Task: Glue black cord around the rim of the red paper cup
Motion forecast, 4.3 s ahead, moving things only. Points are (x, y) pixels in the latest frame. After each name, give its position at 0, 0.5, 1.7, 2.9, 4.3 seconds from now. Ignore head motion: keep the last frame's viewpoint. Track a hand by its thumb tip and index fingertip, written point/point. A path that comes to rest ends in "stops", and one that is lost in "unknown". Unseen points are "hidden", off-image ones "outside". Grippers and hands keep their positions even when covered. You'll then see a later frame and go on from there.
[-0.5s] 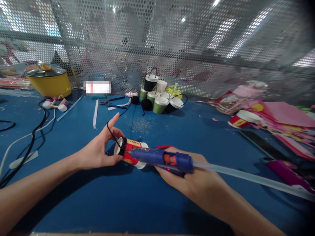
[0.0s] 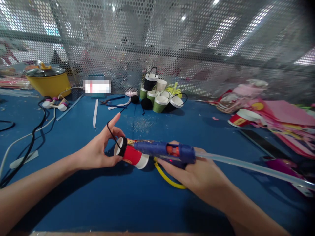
blue hot glue gun: (165, 151) (164, 157) (167, 126) (155, 120) (155, 120)
black cord: (111, 132) (111, 130) (111, 132) (128, 120) (133, 124)
left hand: (121, 156)/(120, 113) (123, 155)/(118, 112) (122, 155)/(117, 111) (123, 157)/(120, 112) (125, 163)/(127, 124)
right hand: (163, 155)/(155, 160) (161, 159)/(158, 166) (161, 137)/(170, 144) (127, 130)/(133, 135) (133, 128)/(140, 136)

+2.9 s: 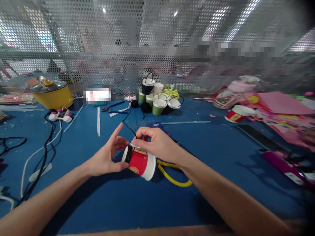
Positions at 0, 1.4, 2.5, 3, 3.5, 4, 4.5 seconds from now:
red paper cup: (139, 163) (140, 161) (133, 163) (133, 163) (142, 166) (145, 170) (141, 161)
black cord: (130, 130) (135, 133) (131, 138) (130, 138) (130, 138) (121, 144) (119, 142)
left hand: (129, 164)/(122, 123) (131, 170)/(130, 133) (135, 167)/(131, 133) (130, 160)/(129, 134) (134, 166)/(129, 145) (135, 171)/(125, 128) (133, 162)/(119, 125)
right hand: (130, 140)/(136, 144) (135, 136)/(143, 144) (130, 146)/(134, 152) (130, 148)/(130, 149) (123, 130)/(130, 134) (143, 112)/(145, 119) (161, 135)/(159, 130)

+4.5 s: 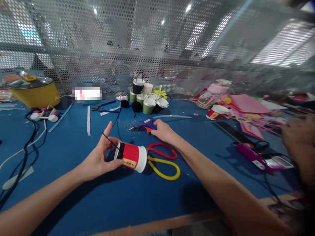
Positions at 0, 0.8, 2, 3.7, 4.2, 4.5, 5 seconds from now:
red paper cup: (131, 157) (127, 153) (124, 145) (127, 150) (125, 145) (126, 150) (127, 150)
blue hot glue gun: (145, 125) (146, 138) (149, 148) (151, 142) (149, 150) (153, 144) (150, 141)
black cord: (109, 138) (106, 135) (103, 134) (105, 137) (104, 134) (105, 137) (105, 138)
left hand: (123, 158)/(109, 122) (119, 154)/(108, 120) (118, 152)/(105, 118) (118, 156)/(109, 119) (118, 153)/(106, 118) (118, 156)/(109, 119) (118, 157)/(111, 120)
right hand: (151, 132)/(149, 127) (144, 147)/(153, 153) (150, 149)/(147, 155) (151, 146)/(149, 151) (150, 152)/(148, 158) (151, 148)/(150, 153) (148, 144)/(150, 147)

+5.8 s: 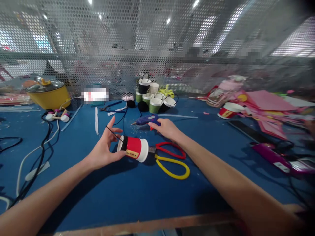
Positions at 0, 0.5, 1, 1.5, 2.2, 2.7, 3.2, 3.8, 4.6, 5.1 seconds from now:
red paper cup: (133, 148) (136, 156) (140, 159) (142, 162) (140, 156) (136, 158) (135, 158) (146, 171) (138, 154) (134, 151)
blue hot glue gun: (148, 121) (150, 128) (150, 128) (150, 128) (150, 128) (150, 128) (150, 128) (150, 128) (153, 122) (158, 137)
black cord: (112, 132) (113, 132) (136, 140) (134, 133) (135, 132) (132, 134) (131, 135) (121, 138) (116, 132) (115, 131)
left hand: (126, 151)/(114, 117) (129, 156)/(118, 119) (131, 162)/(123, 121) (131, 165)/(125, 122) (127, 149)/(126, 131) (133, 155)/(131, 142) (130, 154)/(130, 144) (132, 168)/(125, 123) (130, 154)/(115, 119) (127, 150)/(113, 117)
right hand: (149, 123)/(153, 129) (116, 139)/(118, 143) (133, 135)/(139, 139) (133, 138)/(139, 143) (135, 138)/(137, 141) (132, 142)/(133, 144) (130, 142)/(132, 144) (140, 116)/(141, 123) (155, 130)/(158, 132) (156, 148)/(158, 153)

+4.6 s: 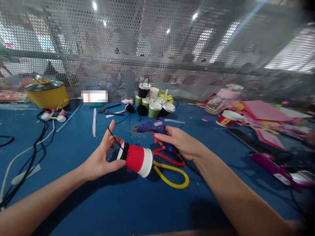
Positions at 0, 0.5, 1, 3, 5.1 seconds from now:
red paper cup: (135, 159) (131, 156) (130, 155) (131, 158) (130, 151)
blue hot glue gun: (152, 127) (158, 143) (157, 149) hidden (156, 159)
right hand: (153, 135)/(156, 137) (154, 154)/(156, 159) (154, 154)/(154, 163) unknown

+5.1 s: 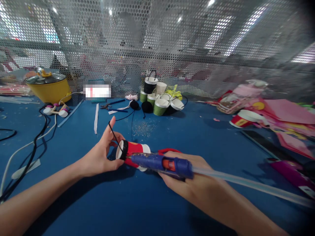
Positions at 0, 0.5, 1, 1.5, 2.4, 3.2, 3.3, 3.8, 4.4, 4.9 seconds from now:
red paper cup: (132, 152) (134, 159) (134, 157) (135, 162) (142, 174) (135, 170) stops
blue hot glue gun: (161, 163) (163, 149) (158, 124) (157, 127) (154, 135) stops
black cord: (114, 133) (115, 136) (113, 134) (116, 136) (135, 136) (134, 139) (133, 139) (132, 140) (133, 140) (133, 136)
left hand: (123, 159)/(113, 116) (123, 163)/(117, 118) (122, 160)/(113, 115) (124, 164)/(117, 118) (127, 177)/(125, 122) (131, 174)/(128, 129) (131, 173)/(128, 130) (129, 171)/(128, 129) (123, 148)/(124, 133) (120, 140)/(117, 139)
right hand: (167, 167)/(159, 178) (163, 153)/(157, 158) (156, 129)/(160, 138) (122, 138)/(123, 139) (131, 142)/(138, 149) (132, 147)/(137, 155) (131, 149)/(135, 155) (131, 149)/(134, 156) (132, 147)/(137, 154) (133, 143)/(140, 152)

